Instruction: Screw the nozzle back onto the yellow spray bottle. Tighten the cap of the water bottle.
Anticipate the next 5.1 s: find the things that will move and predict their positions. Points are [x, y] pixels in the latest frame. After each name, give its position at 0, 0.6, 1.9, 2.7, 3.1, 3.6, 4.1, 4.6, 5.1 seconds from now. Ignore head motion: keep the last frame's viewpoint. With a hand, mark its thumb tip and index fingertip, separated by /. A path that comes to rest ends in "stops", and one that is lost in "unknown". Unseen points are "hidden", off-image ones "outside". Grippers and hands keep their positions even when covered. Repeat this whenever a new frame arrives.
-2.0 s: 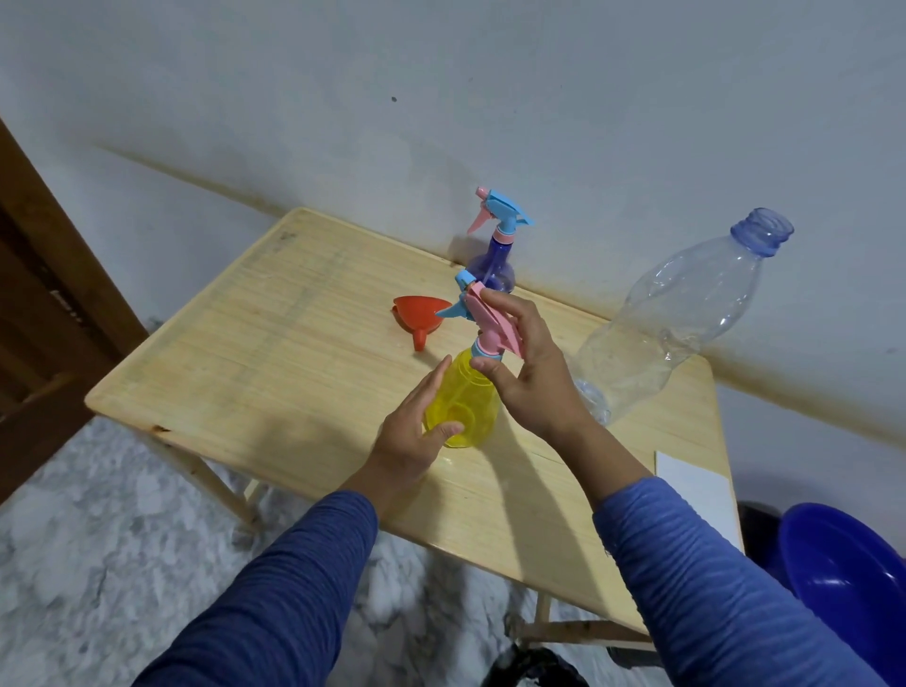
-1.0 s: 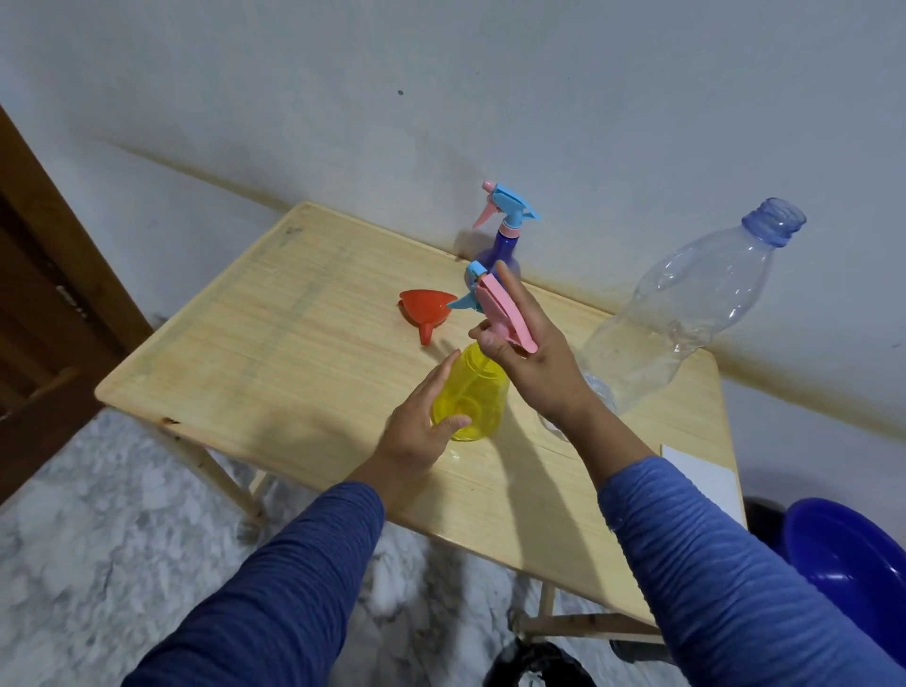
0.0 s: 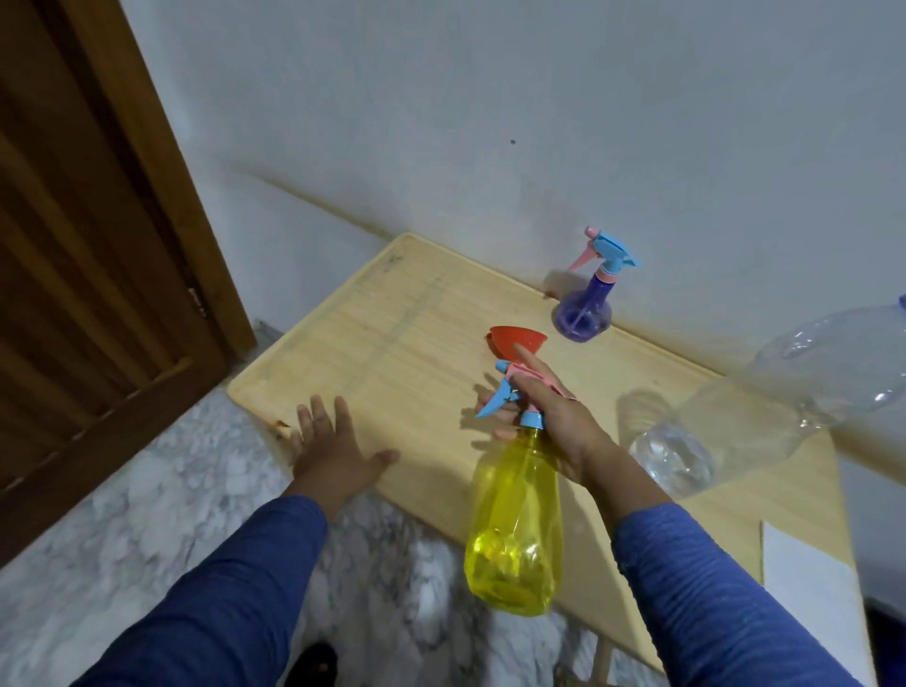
yellow spray bottle: [518, 513] [526, 522] [518, 430] [517, 278] [509, 243] [503, 256] stops
left hand: [396, 447]/[335, 393] [398, 447]/[335, 394] [460, 451]/[447, 389] [501, 292]/[496, 245] [502, 249]/[490, 219] [495, 261]/[488, 233] [487, 269]/[478, 233] [494, 202]/[498, 159] [593, 289]/[614, 223]
right hand: [508, 374]/[505, 347] [501, 387]/[490, 375] [517, 435]/[564, 395] [515, 288]/[558, 253] [512, 246]/[540, 218] [507, 256]/[530, 234] [509, 283]/[538, 263] [550, 221]/[581, 218] [656, 300]/[711, 302]

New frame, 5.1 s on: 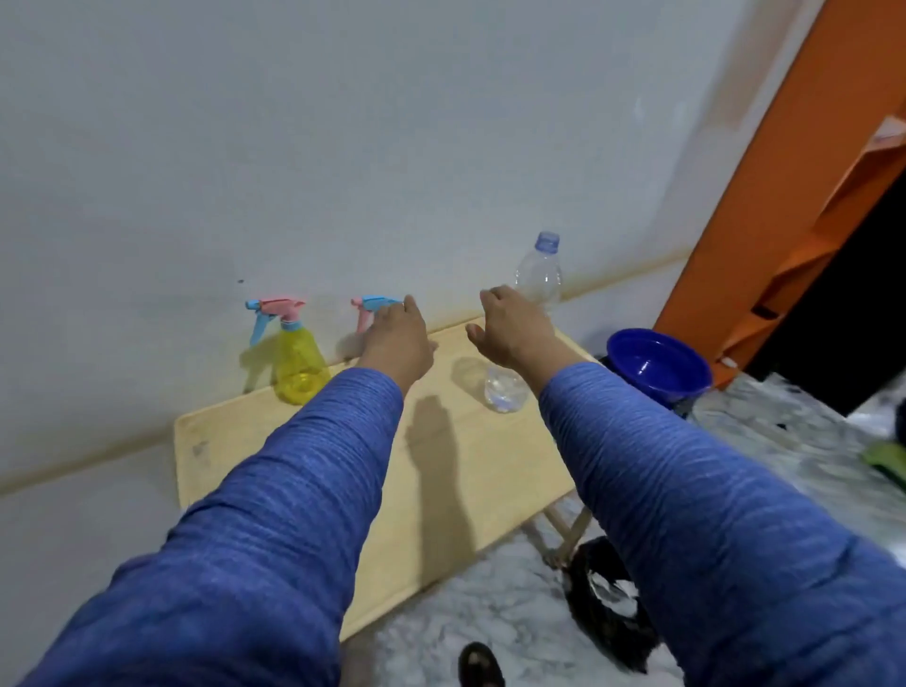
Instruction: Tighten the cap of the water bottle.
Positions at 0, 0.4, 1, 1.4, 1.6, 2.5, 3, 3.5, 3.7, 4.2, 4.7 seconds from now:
clear plastic water bottle: [532, 290] [532, 290] [532, 290] [532, 290] [537, 308] [538, 321] stops
blue bottle cap: [578, 416] [578, 416] [585, 408] [578, 416] [573, 331] [549, 235] [544, 241] stops
left hand: [431, 337]/[402, 294] [518, 374]/[493, 326] [553, 344]/[501, 307] [540, 344]/[499, 304] [549, 319]/[499, 281] [552, 287]/[506, 265] [556, 290]/[508, 266] [552, 288]/[504, 266] [556, 289]/[506, 267] [558, 289]/[511, 263] [563, 292]/[516, 264]
right hand: [469, 318]/[485, 299] [573, 366]/[587, 350] [579, 414]/[566, 389] [574, 417]/[564, 414] [565, 336]/[564, 328] [542, 244]/[532, 221] [546, 241]/[528, 235] [546, 244]/[540, 239] [549, 242]/[530, 225] [548, 249]/[531, 237] [552, 246]/[537, 242]

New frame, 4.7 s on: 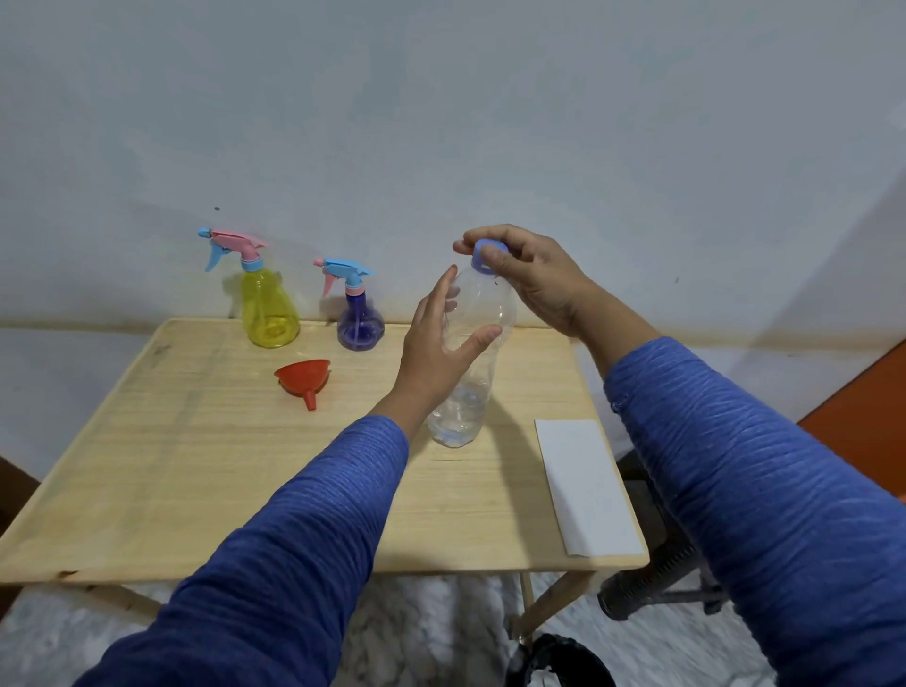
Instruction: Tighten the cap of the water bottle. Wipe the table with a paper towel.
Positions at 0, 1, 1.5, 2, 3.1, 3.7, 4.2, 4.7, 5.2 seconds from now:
clear plastic water bottle: [471, 351] [471, 332] [434, 325] [448, 287] [487, 245] [483, 258] stops
blue bottle cap: [490, 254] [486, 242] [433, 229] [449, 188] [499, 168] stops
red funnel: [304, 378] [304, 378] [302, 378] [351, 346] [425, 334] stops
left hand: [496, 322]/[452, 266] [441, 382]/[435, 311] [302, 383]/[322, 355] [358, 364]/[351, 318] [430, 338]/[404, 325] [421, 347]/[403, 319] [450, 292]/[442, 273] [555, 393]/[556, 360] [574, 471]/[583, 436]
right hand: [478, 253]/[468, 243] [448, 354]/[517, 292] [406, 337]/[477, 288] [418, 296]/[490, 253] [466, 263]/[524, 217] [481, 331]/[504, 317] [491, 313]/[520, 304] [598, 426]/[622, 416] [585, 520]/[626, 498]

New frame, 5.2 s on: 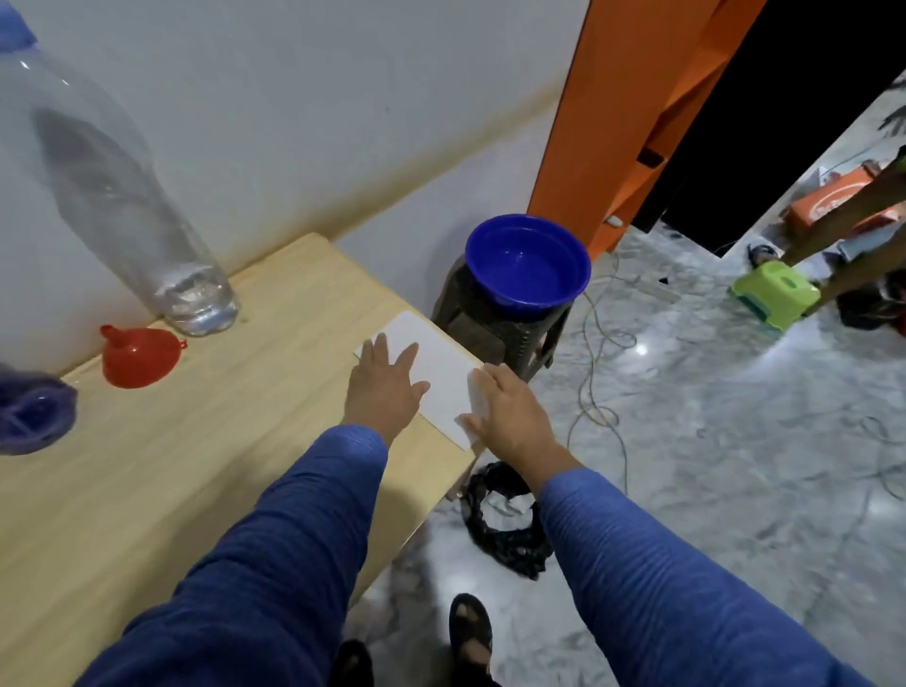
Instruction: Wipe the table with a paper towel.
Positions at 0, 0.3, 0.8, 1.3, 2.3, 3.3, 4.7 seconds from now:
white paper towel: [436, 375] [436, 364] [331, 343] [210, 385] [129, 436] outside [328, 392]
left hand: [424, 375]/[409, 335] [418, 357]/[408, 331] [304, 347]/[272, 334] [185, 400]/[153, 377] [103, 464]/[65, 434] outside [322, 433]/[312, 418]
right hand: [461, 410]/[478, 363] [461, 402]/[466, 383] [378, 335]/[365, 326] [259, 375]/[246, 330] [137, 438]/[128, 401] outside [346, 403]/[338, 368]

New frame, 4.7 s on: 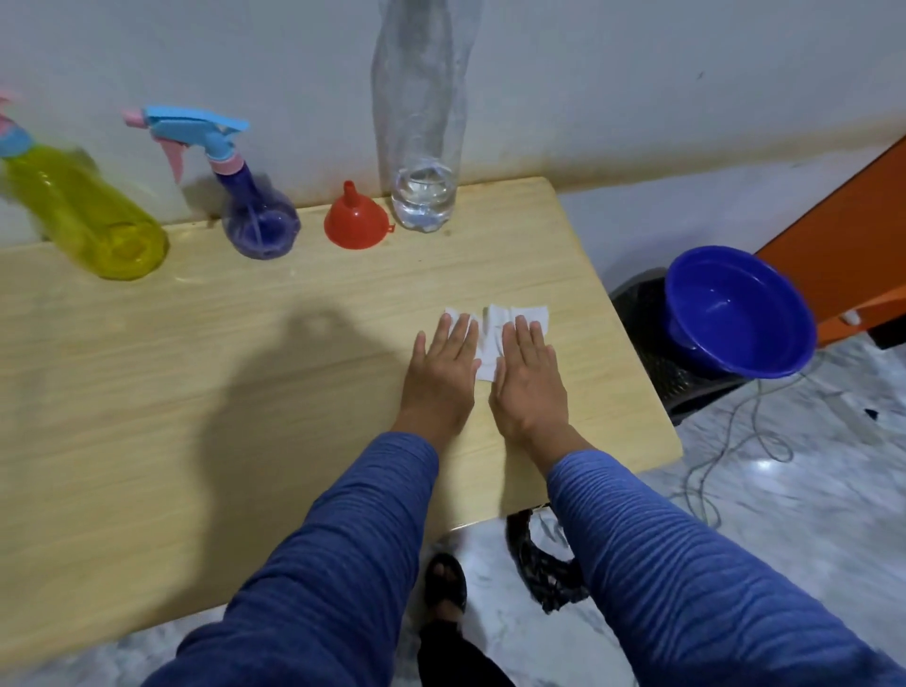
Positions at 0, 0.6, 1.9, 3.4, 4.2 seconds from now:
white paper towel: [491, 337] [181, 425] [466, 443] [699, 615] [638, 567]
left hand: [470, 371]/[463, 352] [155, 455]/[144, 404] [448, 488]/[433, 458] [673, 615]/[671, 602] [626, 557]/[627, 546]
right hand: [504, 356]/[511, 321] [198, 440]/[202, 391] [484, 469]/[482, 416] [730, 621]/[726, 617] [656, 575]/[652, 573]

